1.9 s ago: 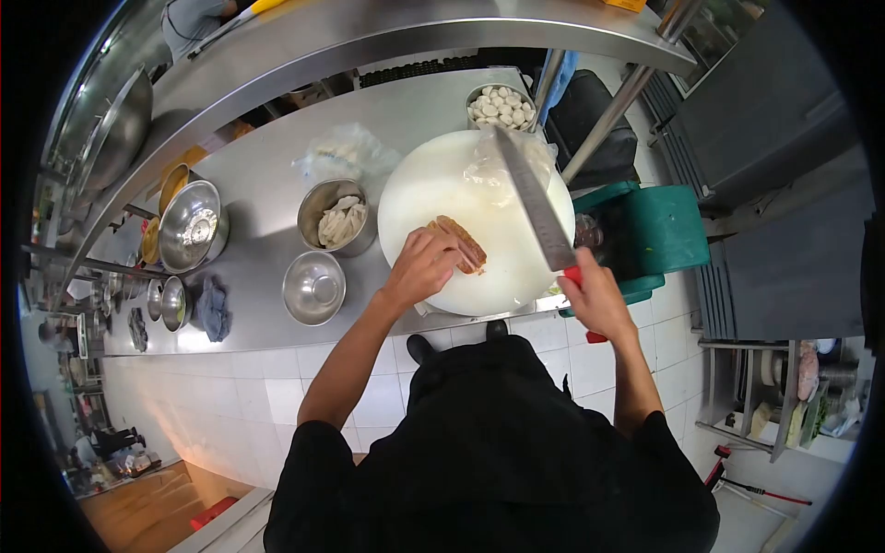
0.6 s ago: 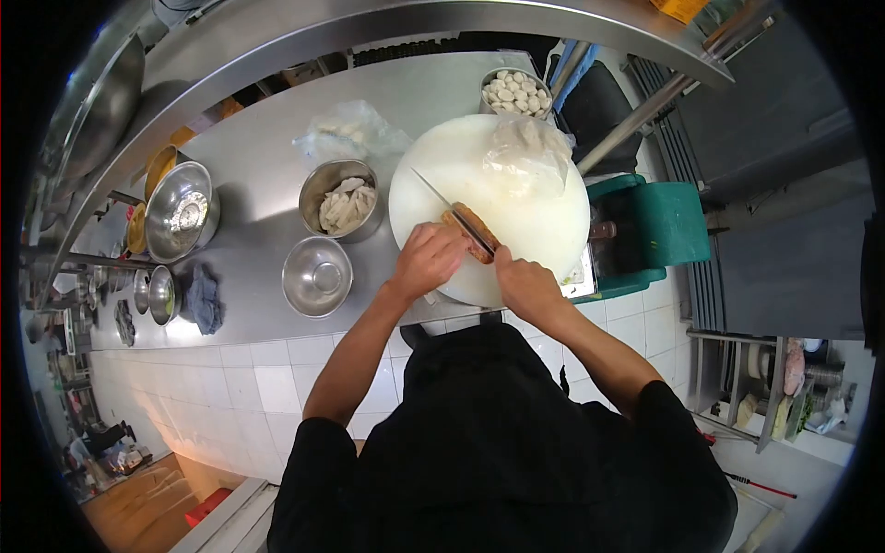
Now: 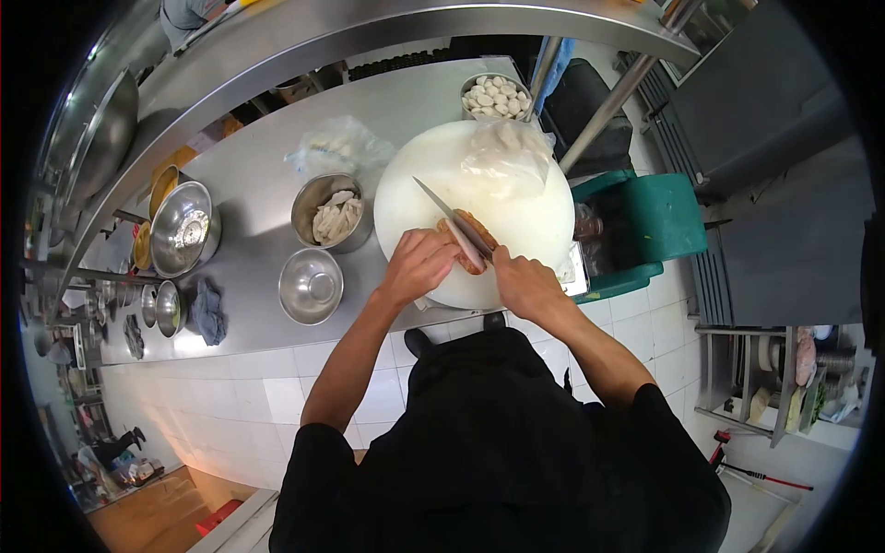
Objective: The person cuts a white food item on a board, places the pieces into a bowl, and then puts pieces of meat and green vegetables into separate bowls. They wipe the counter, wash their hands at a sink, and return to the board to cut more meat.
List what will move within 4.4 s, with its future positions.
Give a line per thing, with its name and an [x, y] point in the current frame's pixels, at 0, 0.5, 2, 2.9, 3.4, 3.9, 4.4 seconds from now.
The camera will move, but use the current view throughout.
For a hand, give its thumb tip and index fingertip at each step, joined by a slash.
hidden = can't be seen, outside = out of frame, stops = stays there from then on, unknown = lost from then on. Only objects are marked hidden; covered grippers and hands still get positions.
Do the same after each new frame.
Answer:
red-handled chef's knife: [467, 231] [467, 227] [473, 188] [520, 249] [490, 356] [450, 371] [472, 204]
pork belly: [469, 241] [477, 228] [313, 284] [310, 277] [302, 278] [285, 298] [278, 321]
small steel bowl: [310, 286] [310, 286] [310, 286] [307, 279] [299, 280] [282, 300] [276, 322]
left hand: [447, 259]/[456, 251] [454, 257]/[461, 248] [317, 293]/[295, 288] [286, 286]/[278, 284] [277, 292]/[273, 287] [264, 316]/[260, 311] [265, 345]/[264, 345]
right hand: [508, 275]/[509, 267] [508, 267]/[510, 255] [527, 213]/[518, 195] [578, 294]/[570, 279] [543, 360]/[532, 344] [515, 360]/[502, 348] [528, 237]/[523, 214]

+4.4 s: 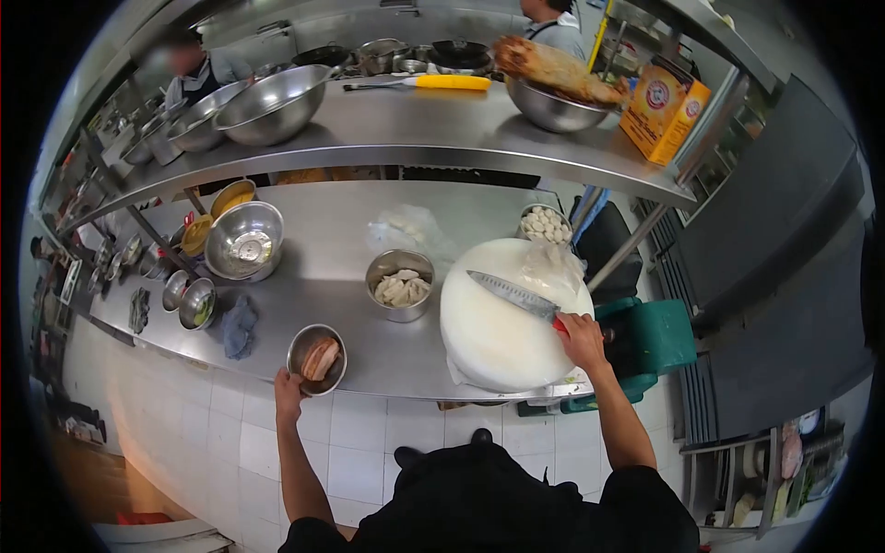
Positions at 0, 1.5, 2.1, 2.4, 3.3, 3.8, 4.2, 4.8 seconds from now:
red-handled chef's knife: [528, 300] hidden [382, 299] stops
pork belly: [319, 359] [182, 406] [146, 326] [150, 310] [153, 314] [151, 313] [142, 313] [138, 313]
small steel bowl: [317, 359] [172, 404] [138, 323] [142, 306] [149, 313] [144, 312] [144, 312] [154, 316]
red-handled basting brush: hidden [173, 293] [171, 282] [144, 302] [152, 294] [176, 291] [169, 286] [149, 304]
left hand: [297, 376]/[296, 376] [175, 425]/[173, 421] [136, 336]/[138, 326] [139, 316]/[142, 307] [144, 319]/[147, 312] [144, 315]/[144, 312] [140, 321]/[138, 312] [145, 325]/[147, 324]
right hand: [561, 334]/[560, 316] [171, 291]/[172, 288] [168, 283]/[170, 279] [141, 300]/[139, 296] [148, 291]/[149, 292] [171, 286]/[175, 286] [165, 282]/[167, 282] [142, 306]/[144, 306]

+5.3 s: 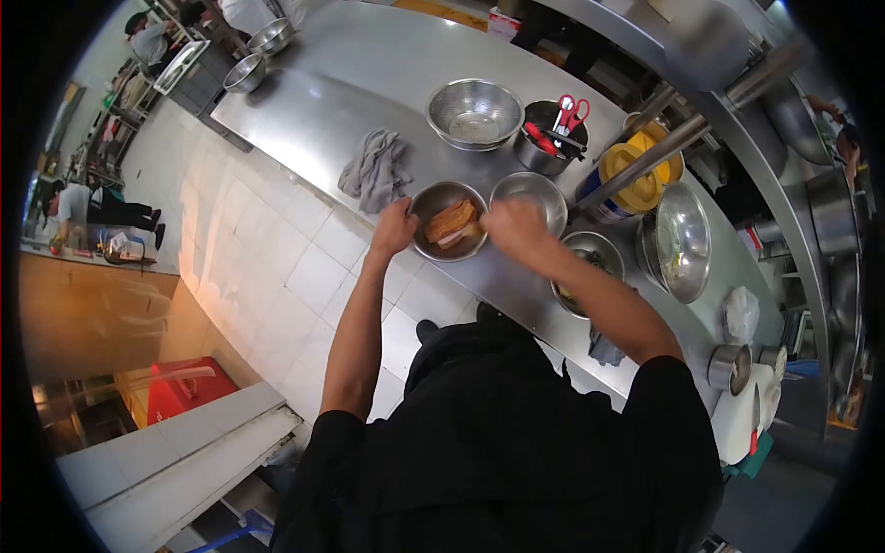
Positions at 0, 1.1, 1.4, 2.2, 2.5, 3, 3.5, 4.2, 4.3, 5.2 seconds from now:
pork belly: [451, 223] [320, 174] [330, 144] [367, 12] stops
small steel bowl: [449, 221] [308, 174] [318, 140] [295, 110] [295, 109] [377, 13] stops
red-handled basting brush: [484, 224] [543, 218] stops
gray cloth: [376, 169] [376, 169] [376, 169] [267, 163] [292, 105] [258, 101] [260, 100] [259, 100] [257, 97] [250, 106]
small steel bowl: [245, 73] [245, 73] [245, 73] [245, 73] [245, 73] [244, 72] [221, 63] [301, 91] stops
left hand: [413, 216]/[408, 214] [292, 197]/[283, 184] [318, 168]/[300, 170] [258, 173]/[259, 162] [284, 122]/[281, 107] [244, 109]/[247, 102] [245, 110]/[248, 104] [244, 113]/[247, 103] [247, 114]/[247, 103] [290, 136]/[296, 113]
right hand: [491, 223]/[496, 224] [452, 250]/[443, 228] [378, 267]/[371, 249] [332, 111]/[332, 104] [255, 101]/[254, 95] [247, 63]/[262, 56] [228, 52]/[229, 51] [304, 109]/[312, 110] [297, 85]/[309, 77] outside

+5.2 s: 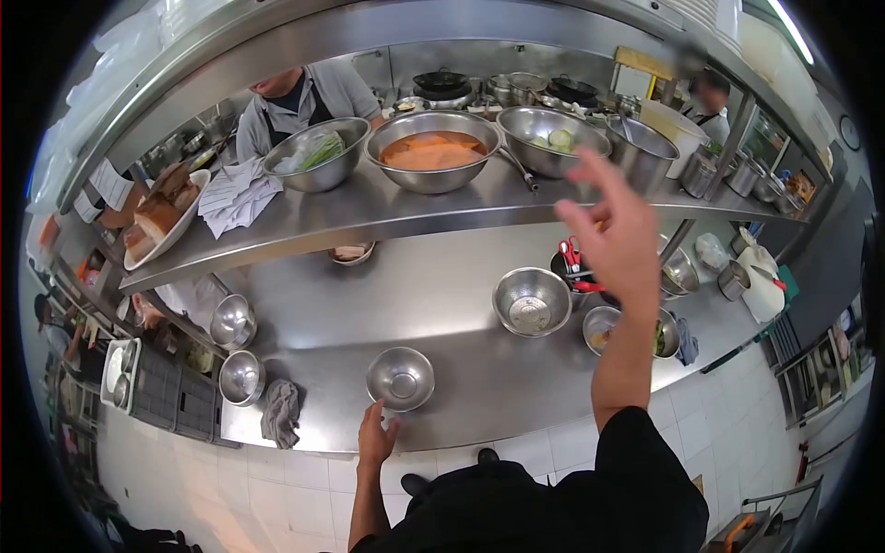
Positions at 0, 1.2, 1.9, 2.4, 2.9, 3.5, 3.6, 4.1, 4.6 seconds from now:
steel bowl of green vegetables: [317, 155] [357, 423] [350, 425] stops
plastic bag of greens: [310, 152] [359, 428] [330, 419] [313, 433] [329, 447] [326, 450] [326, 450] [328, 453] [336, 436]
bunch of green stalks: hidden hidden [367, 437] [358, 432] [354, 399] [383, 389] stops
left hand: [398, 423]/[383, 399] [311, 430]/[315, 412] [325, 417]/[322, 402] [308, 434]/[297, 419] [319, 449]/[315, 433] [317, 451]/[313, 436] [318, 451]/[314, 435] [316, 455]/[312, 440] [330, 438]/[318, 421]
right hand: [556, 211]/[575, 157] [391, 437]/[388, 430] [378, 425]/[367, 423] [370, 422]/[365, 420] [362, 399]/[354, 401] [392, 378]/[392, 376] [370, 405]/[371, 405] [362, 413]/[357, 407] [395, 374]/[399, 366]

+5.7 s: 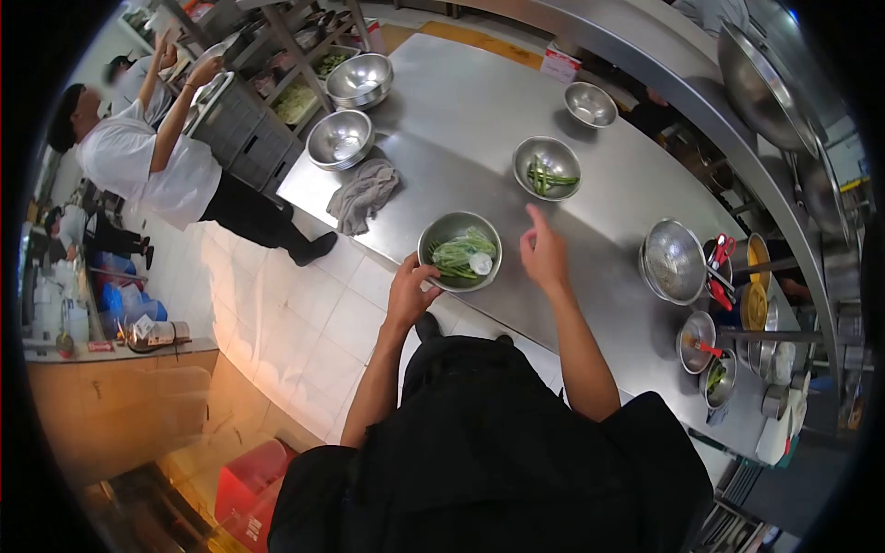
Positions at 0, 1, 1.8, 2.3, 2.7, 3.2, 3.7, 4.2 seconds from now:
small steel bowl: [590, 105] [590, 105] [590, 105] [587, 109] [577, 218] [577, 302] [587, 332] [637, 380]
gray cloth: [362, 195] [362, 195] [362, 195] [362, 195] [403, 162] [511, 178] [483, 272] [615, 356]
small steel bowl: [546, 169] [546, 169] [534, 138] [527, 125] stops
steel bowl of green vegetables: [459, 252] outside outside stops
plastic bag of greens: [465, 254] outside outside outside outside hidden hidden hidden
bunch of green stalks: [549, 178] [549, 178] [530, 149] [522, 135] stops
left hand: [438, 290]/[435, 273] [329, 251]/[333, 234] [392, 272]/[396, 263] [368, 284]/[353, 261] [417, 179]/[406, 155] [524, 201]/[528, 180] [478, 293]/[494, 274] [608, 375]/[627, 369]
right hand: [522, 242]/[525, 217] outside [549, 168]/[568, 155] [586, 135]/[591, 134] [576, 258]/[584, 255] [571, 351]/[580, 344] [599, 350]/[615, 338] [648, 376]/[655, 366]

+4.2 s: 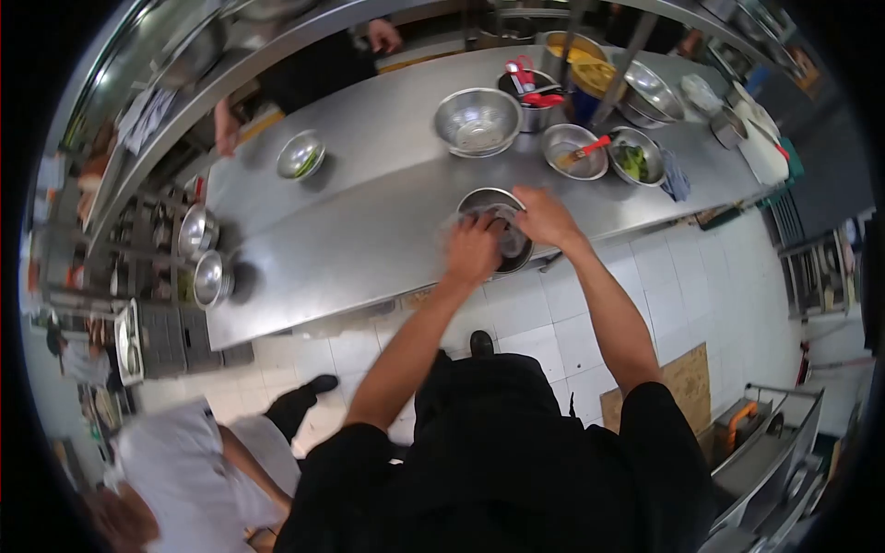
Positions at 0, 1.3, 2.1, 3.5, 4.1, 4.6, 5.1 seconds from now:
small steel bowl: [494, 229] [304, 325] [209, 386] [396, 428] [408, 439] [428, 432] [431, 412]
gray cloth: [492, 232] [253, 320] [250, 304] [257, 304] [257, 304] [257, 304] [250, 291]
left hand: [492, 251]/[504, 231] [261, 337]/[259, 320] [259, 314]/[256, 305] [357, 476]/[359, 473] [360, 483]/[363, 478] [359, 477]/[355, 472] [257, 315]/[243, 299]
right hand: [522, 217]/[519, 203] [398, 294]/[399, 290] [287, 358]/[289, 356] [438, 405]/[440, 400] [447, 412]/[446, 406] [466, 413]/[467, 409] [470, 411]/[473, 405]

